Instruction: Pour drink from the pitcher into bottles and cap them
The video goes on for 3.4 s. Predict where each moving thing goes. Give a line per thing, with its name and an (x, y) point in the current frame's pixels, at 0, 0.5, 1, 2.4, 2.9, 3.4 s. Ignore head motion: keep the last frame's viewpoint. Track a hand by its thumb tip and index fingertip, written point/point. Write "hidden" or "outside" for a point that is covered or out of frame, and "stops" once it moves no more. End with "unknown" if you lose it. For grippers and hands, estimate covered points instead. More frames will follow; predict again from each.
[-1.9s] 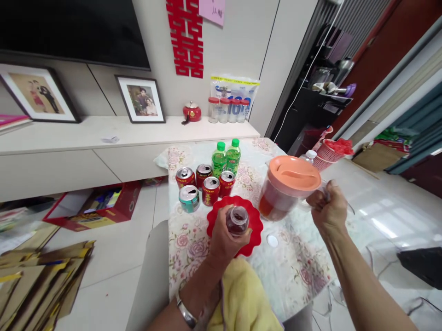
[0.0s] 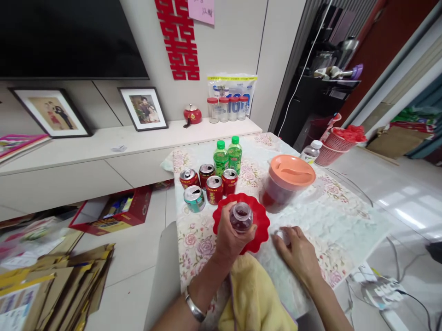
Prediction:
white bottle cap: (279, 235) (263, 221) (238, 212) (238, 214) (240, 213) (241, 212)
left hand: (252, 224)/(237, 205) (252, 224)/(237, 204) (248, 225)/(238, 204) (243, 219)/(234, 208) stops
right hand: (276, 233)/(279, 230) (258, 224)/(258, 210) (243, 216)/(233, 204) (236, 223)/(227, 205) (238, 222)/(230, 198) (240, 224)/(233, 194)

